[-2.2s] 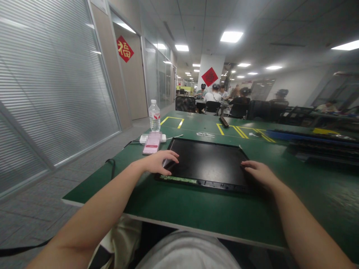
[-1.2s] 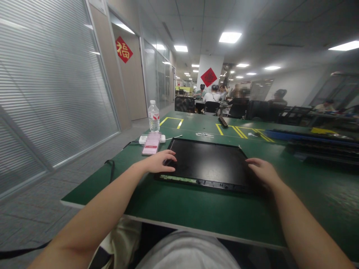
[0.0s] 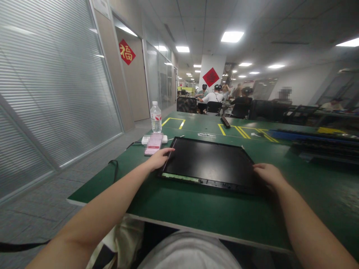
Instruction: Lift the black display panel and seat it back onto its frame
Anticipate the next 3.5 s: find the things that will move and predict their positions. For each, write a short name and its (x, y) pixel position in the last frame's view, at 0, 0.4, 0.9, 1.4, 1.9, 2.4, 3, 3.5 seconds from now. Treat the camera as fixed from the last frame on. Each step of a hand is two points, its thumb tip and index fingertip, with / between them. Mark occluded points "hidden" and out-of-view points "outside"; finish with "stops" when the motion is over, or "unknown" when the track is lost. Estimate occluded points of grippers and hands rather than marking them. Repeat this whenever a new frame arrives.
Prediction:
black display panel: (210, 160) (210, 159) (211, 159) (211, 158) (211, 157) (210, 156) (212, 151) (219, 149)
left hand: (169, 159)/(175, 150) (172, 156)/(174, 145) (177, 157)/(174, 148) (176, 157)/(176, 148) (177, 157)/(177, 148) (177, 153)/(178, 145) (177, 149)/(177, 136) (173, 146)/(176, 139)
right hand: (255, 169)/(251, 169) (255, 169)/(252, 168) (255, 169)/(252, 168) (255, 170)/(252, 169) (255, 170)/(252, 169) (255, 169)/(252, 168) (255, 162)/(255, 163) (268, 156)/(267, 154)

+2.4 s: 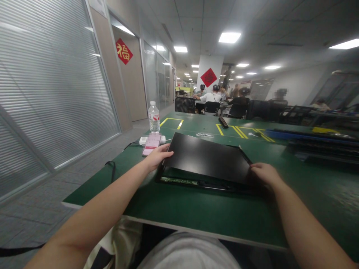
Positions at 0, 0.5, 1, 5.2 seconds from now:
black display panel: (208, 156) (210, 151) (217, 149) (247, 144)
left hand: (175, 154)/(176, 145) (175, 149)/(175, 137) (171, 147)/(174, 139) (173, 148)/(174, 147)
right hand: (252, 168)/(250, 167) (252, 161)/(252, 163) (265, 155)/(264, 153) (281, 159)/(282, 156)

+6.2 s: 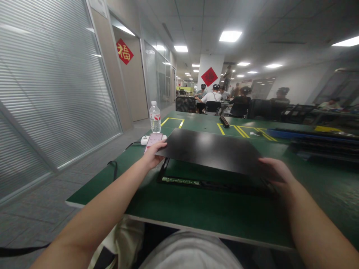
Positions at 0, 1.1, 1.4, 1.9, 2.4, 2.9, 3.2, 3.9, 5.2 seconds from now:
black display panel: (213, 149) (210, 157) (210, 157) (209, 157) (206, 155) (208, 157) stops
left hand: (168, 145)/(170, 139) (171, 157)/(171, 149) (172, 156)/(171, 150) (170, 155)/(170, 148) (168, 152)/(167, 145) (173, 156)/(171, 149) (176, 156)/(172, 150) (175, 158)/(175, 150) (176, 158)/(176, 150)

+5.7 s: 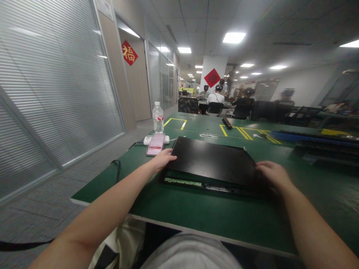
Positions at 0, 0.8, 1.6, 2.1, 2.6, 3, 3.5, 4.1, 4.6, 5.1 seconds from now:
left hand: (179, 159)/(179, 151) (179, 155)/(179, 148) (178, 163)/(175, 159) (177, 163)/(174, 160) (177, 162)/(175, 160) (178, 152)/(177, 147) (176, 157)/(175, 149) (178, 154)/(176, 149) (177, 158)/(177, 156) (175, 161)/(175, 160)

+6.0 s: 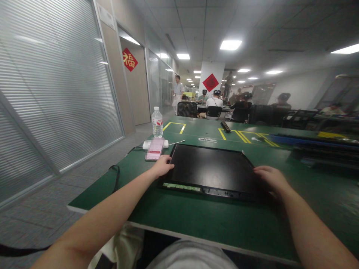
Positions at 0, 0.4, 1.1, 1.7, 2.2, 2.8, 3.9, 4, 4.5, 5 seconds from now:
left hand: (174, 166)/(175, 165) (171, 165)/(175, 164) (168, 167)/(176, 163) (167, 165)/(176, 159) (168, 164)/(176, 156) (174, 160)/(174, 152) (178, 161)/(178, 153) stops

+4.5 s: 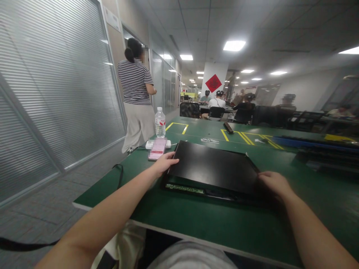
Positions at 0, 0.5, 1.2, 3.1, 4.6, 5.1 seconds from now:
black display panel: (214, 165) (214, 165) (216, 162) (286, 163) hidden hidden
left hand: (181, 161)/(181, 153) (181, 161)/(181, 154) (181, 159)/(182, 148) (181, 171)/(184, 165) (181, 172)/(184, 167) (182, 167)/(185, 161)
right hand: (260, 176)/(257, 177) (260, 176)/(257, 177) (260, 171)/(260, 171) (305, 171)/(314, 172) unknown

